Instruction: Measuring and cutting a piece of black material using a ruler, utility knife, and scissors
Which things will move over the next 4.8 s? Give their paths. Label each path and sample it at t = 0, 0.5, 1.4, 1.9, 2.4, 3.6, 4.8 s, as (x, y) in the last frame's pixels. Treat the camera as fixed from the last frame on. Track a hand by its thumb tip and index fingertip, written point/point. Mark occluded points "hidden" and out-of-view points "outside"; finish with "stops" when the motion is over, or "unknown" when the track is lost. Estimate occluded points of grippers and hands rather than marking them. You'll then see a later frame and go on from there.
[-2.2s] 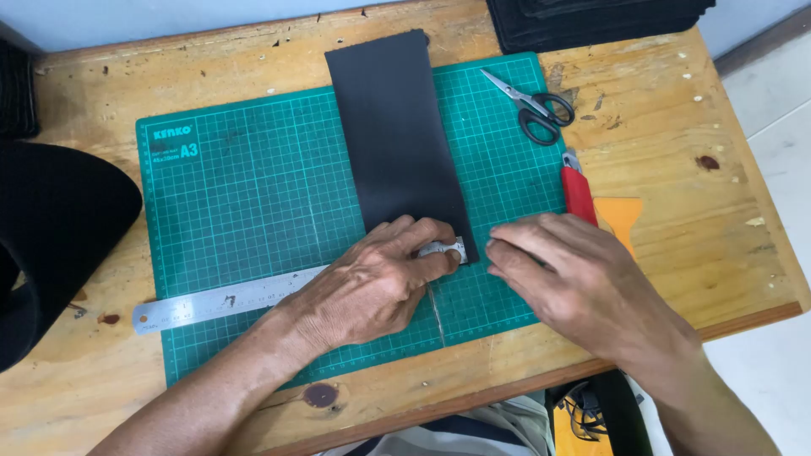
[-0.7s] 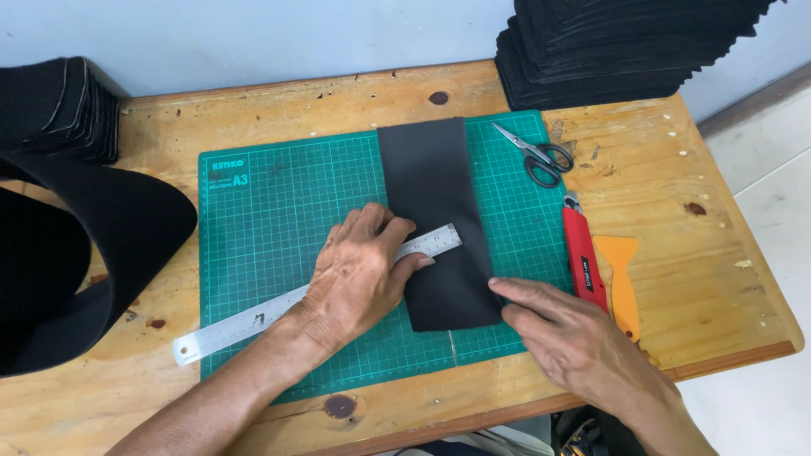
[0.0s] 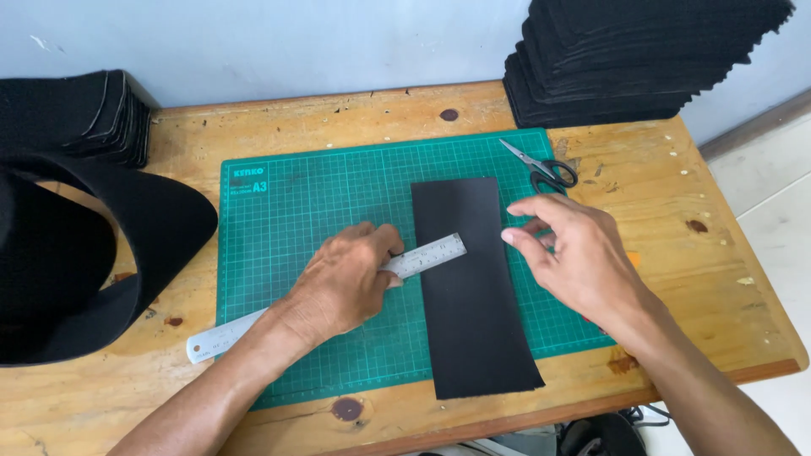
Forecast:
black rectangular piece of material: (471, 291) (475, 314) stops
steel ruler: (329, 296) (325, 259) (330, 236) (332, 230) stops
left hand: (394, 279)/(395, 262) (390, 233)/(395, 231) (394, 215)/(408, 212) (382, 206)/(398, 192) (384, 225)/(396, 207) stops
right hand: (510, 234)/(511, 217) (484, 222)/(478, 212) (482, 221)/(467, 182) (475, 219)/(461, 196) (465, 214)/(457, 186) (468, 223)/(458, 182) (466, 223)/(454, 186)

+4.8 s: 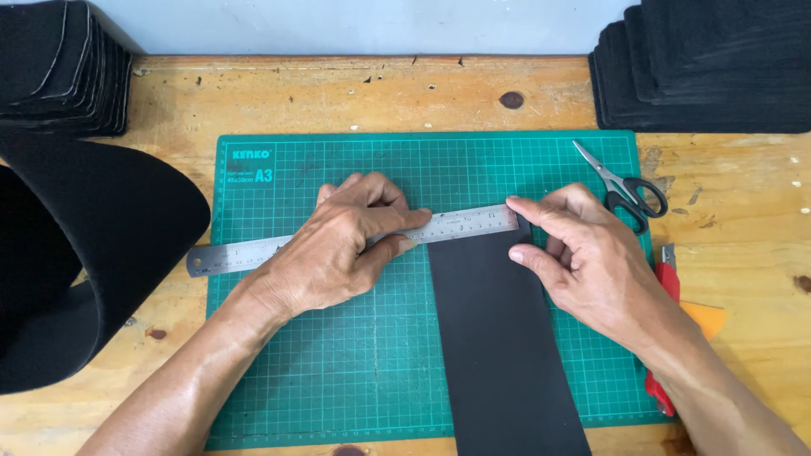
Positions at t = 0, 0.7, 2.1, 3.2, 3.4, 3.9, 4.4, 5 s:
left hand: (406, 244)/(431, 221) (409, 244)/(430, 223) (409, 245)/(433, 220) (410, 240)/(447, 232) (407, 239)/(446, 231) (418, 246)/(442, 242) (383, 209)/(439, 208) (447, 215)/(479, 230)
right hand: (516, 252)/(508, 202) (518, 253)/(508, 203) (519, 250)/(504, 226) (519, 250)/(493, 224) stops

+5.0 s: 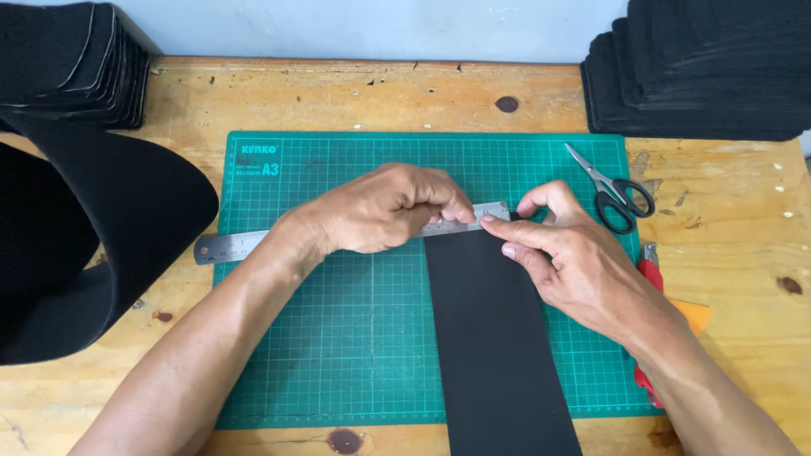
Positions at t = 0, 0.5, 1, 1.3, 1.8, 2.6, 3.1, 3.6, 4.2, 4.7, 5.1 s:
steel ruler: (354, 232) (354, 233) (352, 233) (355, 235) (355, 235) (356, 235) (366, 232) stops
red utility knife: (650, 310) (650, 310) (650, 310) (645, 327) (788, 248) (571, 132) (558, 127) (557, 127) (545, 128) (541, 124) (541, 122)
left hand: (444, 211)/(474, 225) (426, 229)/(478, 233) (458, 231)/(477, 246) (462, 237)/(503, 228) (469, 240)/(502, 231) (463, 248)/(506, 227) (458, 242)/(510, 226) (458, 244)/(513, 223) (462, 245)/(513, 226) (486, 248)/(513, 228) (487, 249)/(513, 228)
right hand: (515, 247)/(485, 224) (518, 246)/(487, 222) (648, 226)/(608, 217) (687, 337)/(607, 306) (688, 237)/(722, 222) (541, 156)/(540, 106) (528, 159)/(515, 118) (525, 163)/(515, 125) (512, 171)/(512, 132) (509, 168)/(511, 133) (507, 164)/(509, 127)

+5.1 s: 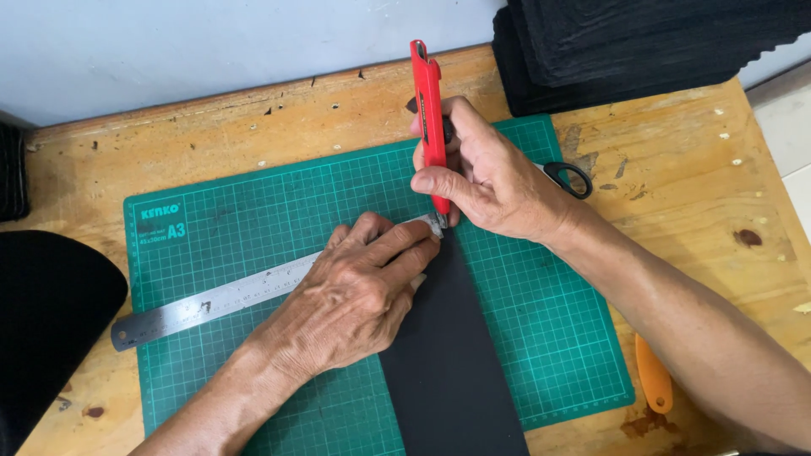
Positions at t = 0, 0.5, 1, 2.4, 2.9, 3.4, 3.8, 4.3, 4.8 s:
black rectangular piece of material: (444, 352) (444, 352) (444, 352) (444, 352) (444, 352) (444, 352) (442, 361) (425, 323) (627, 236)
steel ruler: (279, 280) (280, 283) (281, 281) (276, 281) (273, 283) (274, 286) (278, 278) (265, 268) (223, 267)
red utility knife: (430, 130) (437, 128) (452, 132) (496, 156) (509, 183) stops
left hand: (414, 271)/(437, 243) (414, 273)/(439, 243) (417, 273)/(438, 241) (414, 269)/(434, 240) (416, 273)/(437, 241) (391, 258)/(405, 236) (350, 258)/(348, 221) (316, 225)/(305, 185) (238, 164)/(232, 155)
right hand: (411, 179)/(410, 136) (418, 171)/(413, 128) (430, 178)/(426, 137) (476, 195)/(502, 159) (452, 229)/(447, 231) (477, 340)/(487, 307) (489, 358)/(492, 357) (475, 327)/(469, 320) (671, 313)/(697, 279)

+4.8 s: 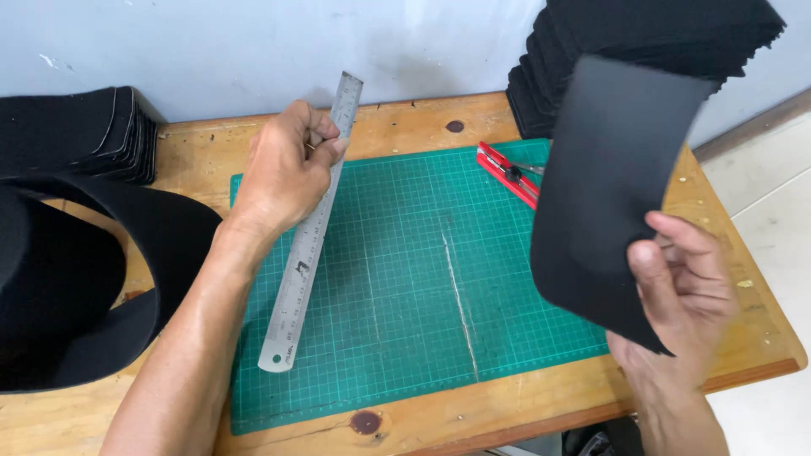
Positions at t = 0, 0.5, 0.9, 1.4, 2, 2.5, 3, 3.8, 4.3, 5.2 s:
black rectangular piece of material: (611, 196) (451, 264) (432, 274) stops
steel ruler: (312, 223) (347, 235) (437, 271) (441, 283) (455, 274) stops
left hand: (338, 146)/(334, 140) (361, 151)/(357, 145) (433, 248)/(432, 195) (452, 284)/(439, 211) (464, 308)/(441, 199) (476, 333)/(444, 208) (480, 330)/(445, 216) (472, 322)/(442, 214) (473, 318)/(444, 220) (470, 325)/(444, 225)
right hand: (644, 251)/(660, 229) (482, 281)/(481, 256) (463, 286)/(462, 261) (475, 309)/(467, 290) (492, 328)/(479, 317) (502, 364)/(497, 353) (497, 353)/(501, 350) (483, 260)/(481, 251) (459, 183)/(441, 163) (451, 202)/(446, 172)

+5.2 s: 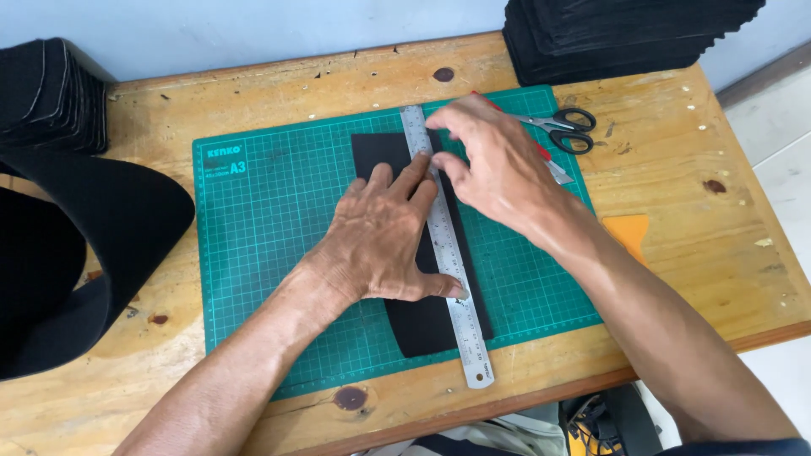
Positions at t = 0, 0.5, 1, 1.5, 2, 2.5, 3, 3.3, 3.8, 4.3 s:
left hand: (460, 297)/(430, 188) (458, 298)/(433, 185) (462, 313)/(438, 190) (462, 314)/(439, 189) (456, 298)/(435, 194) (455, 300)/(434, 200) (457, 299)/(443, 185) (457, 300)/(443, 182) (458, 301)/(436, 183) (458, 307)/(437, 187)
right hand: (437, 162)/(430, 127) (484, 336)/(486, 321) (489, 336)/(489, 326) (479, 326)/(489, 332) (474, 335)/(484, 333) (449, 127)/(430, 113) (438, 136)/(421, 122) (435, 128)/(419, 125) (480, 293)/(478, 277) (483, 326)/(494, 330)

